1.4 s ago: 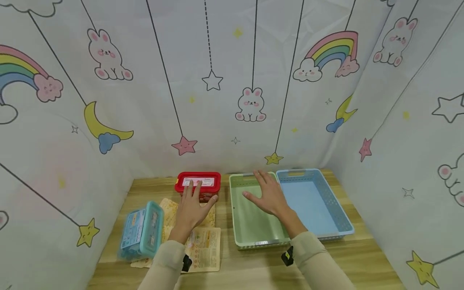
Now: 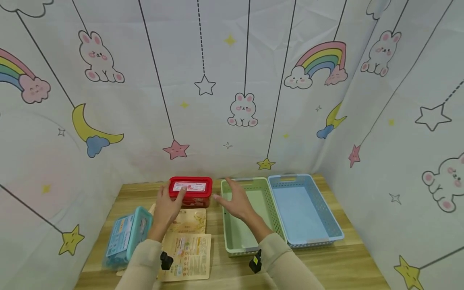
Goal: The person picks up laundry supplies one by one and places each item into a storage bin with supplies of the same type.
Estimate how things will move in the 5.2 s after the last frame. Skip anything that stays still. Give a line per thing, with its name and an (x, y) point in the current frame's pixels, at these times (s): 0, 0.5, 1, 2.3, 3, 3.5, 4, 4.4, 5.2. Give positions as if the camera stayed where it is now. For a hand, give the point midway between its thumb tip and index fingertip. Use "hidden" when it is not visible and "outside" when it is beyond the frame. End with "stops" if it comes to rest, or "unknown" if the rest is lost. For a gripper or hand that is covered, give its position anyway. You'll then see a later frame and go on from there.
red laundry pod box: (191, 191) (191, 191) (191, 191) (188, 192) (187, 192) (187, 192) (187, 192) (187, 186) (190, 178)
left hand: (174, 183) (169, 183) (164, 182) (165, 185) (169, 187) (170, 187) (170, 187) (168, 182) (170, 174)
right hand: (216, 185) (212, 185) (209, 185) (199, 185) (196, 191) (196, 191) (195, 191) (197, 186) (203, 179)

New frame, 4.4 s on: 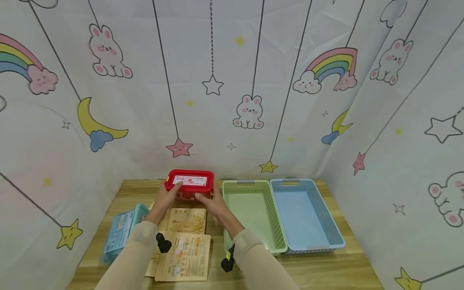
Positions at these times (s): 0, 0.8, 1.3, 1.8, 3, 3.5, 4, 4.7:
red laundry pod box: (190, 184) (193, 177) (194, 177) (196, 176) (207, 175) (211, 177) (215, 178) (226, 177)
left hand: (172, 180) (174, 172) (173, 172) (174, 171) (187, 172) (191, 174) (193, 175) (205, 175)
right hand: (200, 185) (206, 178) (207, 178) (208, 177) (224, 175) (228, 177) (231, 178) (240, 177)

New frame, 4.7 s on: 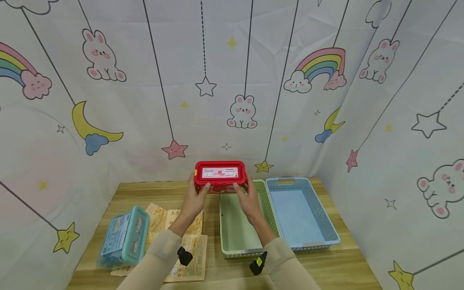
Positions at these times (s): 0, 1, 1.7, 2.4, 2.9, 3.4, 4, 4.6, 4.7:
red laundry pod box: (220, 176) (237, 177) (247, 179) (258, 179) (266, 179) (274, 179) (284, 181) (291, 184) (292, 185)
left hand: (200, 175) (216, 175) (227, 176) (237, 177) (244, 178) (252, 180) (259, 182) (267, 186) (267, 186)
right hand: (235, 176) (251, 176) (262, 177) (272, 178) (281, 177) (288, 178) (296, 179) (304, 181) (305, 182)

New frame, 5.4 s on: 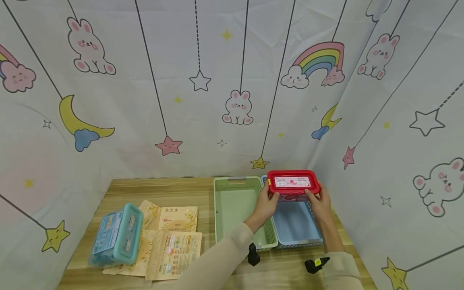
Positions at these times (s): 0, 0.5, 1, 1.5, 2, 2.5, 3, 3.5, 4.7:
red laundry pod box: (293, 185) (292, 186) (292, 189) (291, 192) (292, 196) (292, 198) stops
left hand: (269, 184) (271, 185) (273, 187) (273, 189) (274, 192) (277, 194) (277, 196) (278, 196) (278, 202)
right hand: (306, 183) (306, 184) (305, 186) (302, 188) (304, 193) (303, 197) stops

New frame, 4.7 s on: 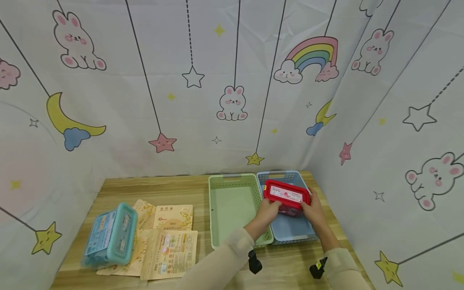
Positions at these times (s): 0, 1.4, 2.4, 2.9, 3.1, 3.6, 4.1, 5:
red laundry pod box: (286, 197) (281, 203) (277, 204) stops
left hand: (274, 199) (267, 194) (262, 197) (262, 197) (263, 198) (263, 199) (242, 192) (211, 194)
right hand: (301, 194) (283, 203) (278, 205) (278, 204) (278, 203) (279, 197) (272, 193) (254, 193)

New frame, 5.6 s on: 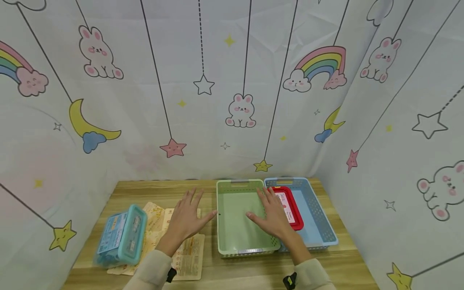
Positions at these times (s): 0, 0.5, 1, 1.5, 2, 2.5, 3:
left hand: (206, 199) (195, 199) (182, 196) (173, 195) (160, 193) (144, 195) (137, 202)
right hand: (248, 200) (240, 200) (233, 200) (227, 199) (216, 199) (197, 202) (183, 207)

